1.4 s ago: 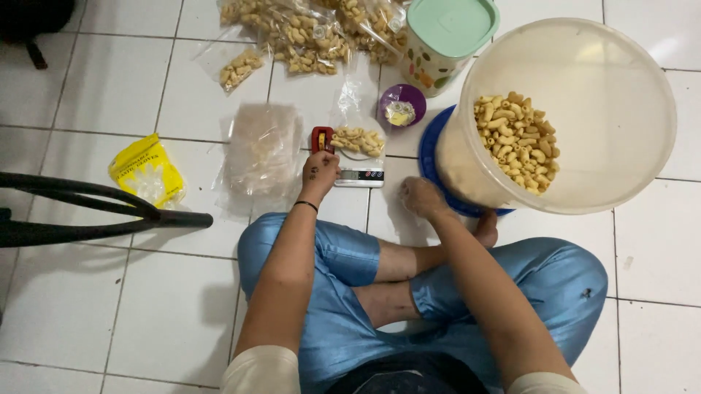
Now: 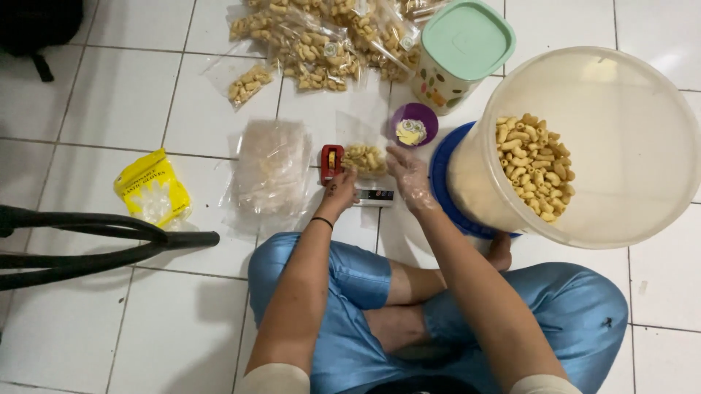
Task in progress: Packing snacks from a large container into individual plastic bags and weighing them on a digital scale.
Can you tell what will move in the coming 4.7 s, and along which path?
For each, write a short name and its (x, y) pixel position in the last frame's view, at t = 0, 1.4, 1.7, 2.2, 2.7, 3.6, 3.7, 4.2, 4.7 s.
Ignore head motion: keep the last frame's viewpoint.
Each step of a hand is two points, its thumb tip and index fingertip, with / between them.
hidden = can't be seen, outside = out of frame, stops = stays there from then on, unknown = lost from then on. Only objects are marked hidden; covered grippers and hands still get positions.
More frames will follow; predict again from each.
small clear plastic bag of snacks: (365, 156) (406, 222) (406, 224) (406, 222) (377, 197) (363, 184) stops
left hand: (354, 168)/(351, 177) (411, 198)/(397, 211) (398, 196)/(396, 211) (398, 196)/(389, 211) (353, 159)/(374, 171) (338, 166)/(336, 158) (339, 165)/(347, 163) (339, 167)/(350, 171) (343, 166)/(355, 171)
right hand: (389, 158)/(389, 146) (403, 199)/(416, 213) (402, 213)/(413, 220) (419, 205)/(416, 203) (389, 195)/(384, 181) (410, 160)/(414, 143) (409, 158)/(408, 145) (411, 171)/(412, 167) (421, 155)/(418, 150)

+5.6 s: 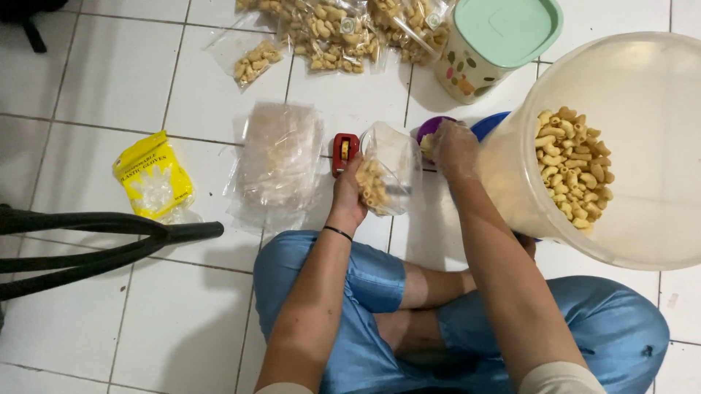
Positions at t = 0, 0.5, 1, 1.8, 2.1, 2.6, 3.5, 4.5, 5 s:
small clear plastic bag of snacks: (381, 177) (383, 177) (381, 175) (383, 177) (383, 178) (388, 183) (399, 168) (427, 202) (431, 204)
small paper label: hidden hidden (430, 144) (406, 165) (406, 175) (398, 178) (394, 171) (427, 197) (431, 202)
left hand: (357, 154)/(371, 160) (358, 155)/(370, 161) (356, 153)/(368, 157) (351, 147)/(351, 150) (355, 150)/(348, 152) (368, 151)/(359, 156) (375, 171)/(371, 171) (409, 179)/(417, 182) (409, 183)/(420, 187)
right hand: (436, 138)/(440, 135) (434, 149)/(430, 140) (439, 130)/(444, 125) (416, 169)/(417, 159) (417, 178)/(417, 172) (412, 191)/(413, 177) (417, 151)/(415, 156) (439, 194)/(446, 187) (450, 197)/(452, 194)

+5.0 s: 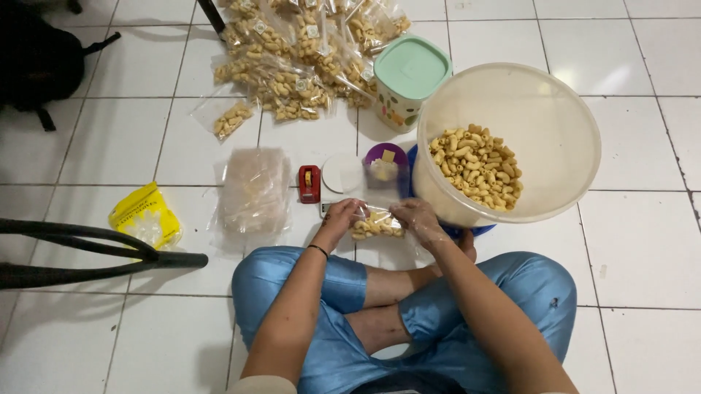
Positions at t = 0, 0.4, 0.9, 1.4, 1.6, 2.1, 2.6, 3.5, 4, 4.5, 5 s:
right hand: (392, 209)/(394, 208) (392, 206)/(392, 204) (399, 198)/(393, 199) (395, 204)/(391, 202) (391, 206)/(391, 205) (396, 201)/(395, 199) (395, 204)/(393, 199) (396, 199)/(403, 177) (401, 204)/(397, 197) (404, 200)/(408, 192) (401, 201)/(404, 200)

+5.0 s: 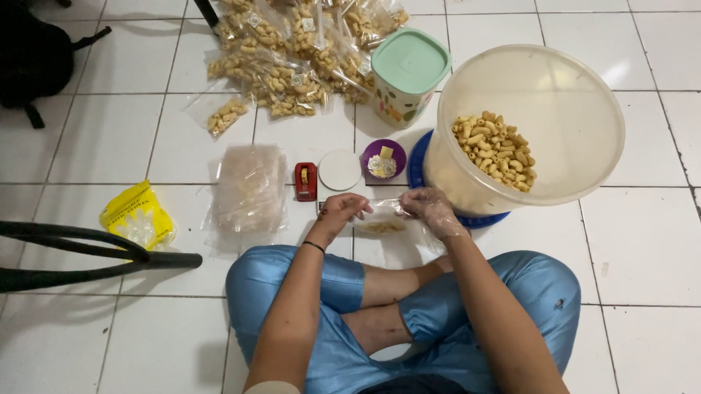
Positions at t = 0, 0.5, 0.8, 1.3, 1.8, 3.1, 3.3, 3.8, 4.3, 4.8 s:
right hand: (401, 200)/(404, 199) (392, 214)/(391, 210) (391, 215)/(391, 213) (398, 213)/(395, 206) (402, 210)/(395, 202) (390, 221)/(386, 211) (398, 212)/(393, 212) (401, 209)/(397, 209) (400, 207)/(394, 200) (398, 209)/(395, 200)

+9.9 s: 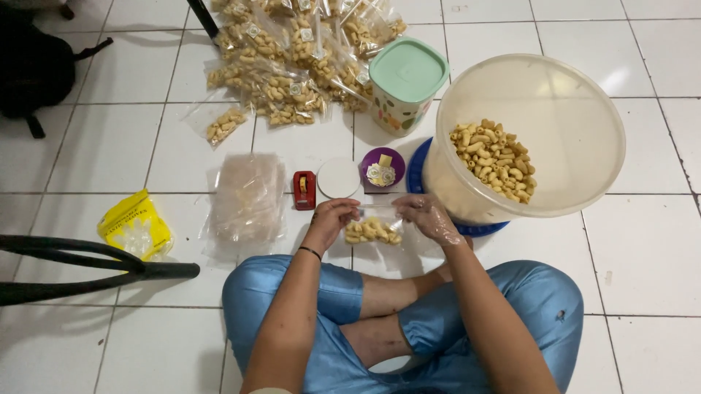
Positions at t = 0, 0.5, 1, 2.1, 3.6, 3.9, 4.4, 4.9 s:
small clear plastic bag of snacks: (372, 228) (382, 230) (380, 225) (373, 214) (382, 232) (371, 205) (380, 248) (378, 229)
left hand: (350, 209)/(358, 201) (365, 222)/(367, 210) (359, 210)/(360, 207) (359, 215)/(361, 215) (367, 210)/(365, 218) (374, 208)/(375, 216) (370, 231)/(370, 241) (365, 213)/(366, 210)
right hand: (399, 211)/(394, 205) (395, 226)/(391, 215) (402, 211)/(400, 207) (389, 217)/(389, 207) (392, 215)/(390, 216) (379, 218)/(380, 213) (383, 231)/(380, 224) (384, 210)/(383, 207)

